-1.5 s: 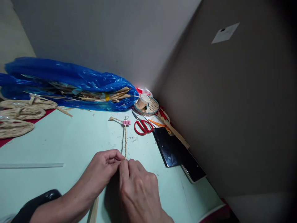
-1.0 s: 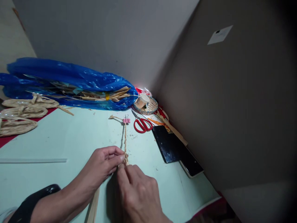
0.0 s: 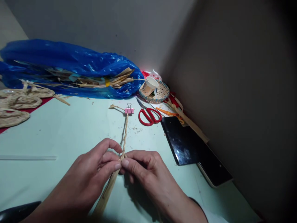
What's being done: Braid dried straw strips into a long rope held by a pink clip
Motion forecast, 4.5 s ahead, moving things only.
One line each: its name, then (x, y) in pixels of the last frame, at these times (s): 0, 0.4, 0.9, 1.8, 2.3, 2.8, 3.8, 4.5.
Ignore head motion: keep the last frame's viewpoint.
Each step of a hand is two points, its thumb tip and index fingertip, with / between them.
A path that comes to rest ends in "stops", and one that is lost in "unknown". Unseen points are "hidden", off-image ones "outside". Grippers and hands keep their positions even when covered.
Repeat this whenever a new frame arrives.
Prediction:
left hand: (122, 157)/(120, 156) (124, 159)/(119, 167) (127, 172)/(123, 180) (136, 168)/(129, 179) (131, 163)/(119, 173) (131, 166)/(120, 171) (130, 168)/(122, 167) (131, 168)/(122, 169)
right hand: (121, 159)/(123, 179) (123, 159)/(125, 178) (122, 161)/(125, 182) (125, 161)/(127, 185) (133, 175)/(139, 191) (128, 190)/(120, 187) (125, 158)/(124, 170) (119, 174)/(123, 179)

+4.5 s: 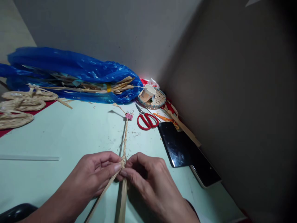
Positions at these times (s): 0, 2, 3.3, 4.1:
left hand: (131, 167)/(123, 169) (129, 164)/(123, 173) (128, 167)/(127, 177) (130, 167)/(123, 172)
right hand: (120, 174)/(123, 179) (123, 165)/(125, 174) (116, 190)/(113, 198) (122, 170)/(117, 177)

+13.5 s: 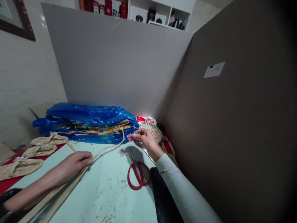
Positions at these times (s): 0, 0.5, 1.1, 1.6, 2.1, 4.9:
braided straw rope with loose strips: (97, 155) (121, 150) (122, 153) (123, 154) (120, 153) (117, 166)
pink binder clip: (130, 137) (126, 154) (125, 153) (125, 153) (125, 153) (120, 158)
left hand: (98, 161)/(87, 167) (123, 156)/(122, 160) (122, 156)/(122, 162) (122, 158)/(124, 162) (122, 156)/(125, 156) unknown
right hand: (130, 134)/(132, 136) (126, 151)/(131, 150) (126, 150)/(130, 151) (126, 151)/(129, 151) (127, 150)/(131, 151) (118, 175)/(118, 168)

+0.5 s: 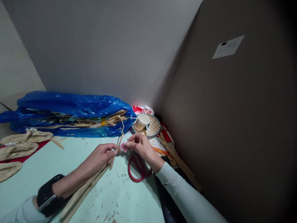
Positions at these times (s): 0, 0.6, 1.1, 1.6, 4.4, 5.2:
braided straw rope with loose strips: (119, 143) (119, 146) (121, 147) (118, 147) (115, 160) (114, 161)
pink binder clip: (124, 147) (123, 146) (123, 147) (123, 146) (118, 152) (118, 152)
left hand: (121, 150)/(120, 154) (120, 150)/(120, 156) (120, 152)/(122, 155) (120, 151)/(123, 150) unknown
right hand: (124, 144)/(130, 142) (124, 143)/(129, 143) (124, 145)/(128, 144) (125, 144)/(129, 144) (116, 170)/(116, 162) (116, 166)/(112, 174)

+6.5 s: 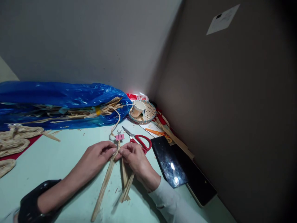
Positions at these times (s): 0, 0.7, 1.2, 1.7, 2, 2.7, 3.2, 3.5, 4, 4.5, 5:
left hand: (118, 148)/(117, 152) (120, 150)/(116, 157) (120, 151)/(117, 158) (119, 154)/(118, 157) (120, 155)/(118, 154) (115, 153)/(115, 160) (118, 157)/(117, 166) (120, 150)/(117, 158) (119, 154)/(113, 163) (119, 154)/(113, 162) (120, 157)/(113, 162)
right hand: (119, 149)/(116, 158) (123, 153)/(121, 159) (116, 169)/(112, 159) (119, 150)/(116, 158) (119, 150)/(115, 158) (119, 153)/(118, 164) (119, 153)/(121, 163) (119, 152)/(114, 162) (123, 158)/(120, 165) (116, 171)/(112, 165) (117, 152)/(117, 165)

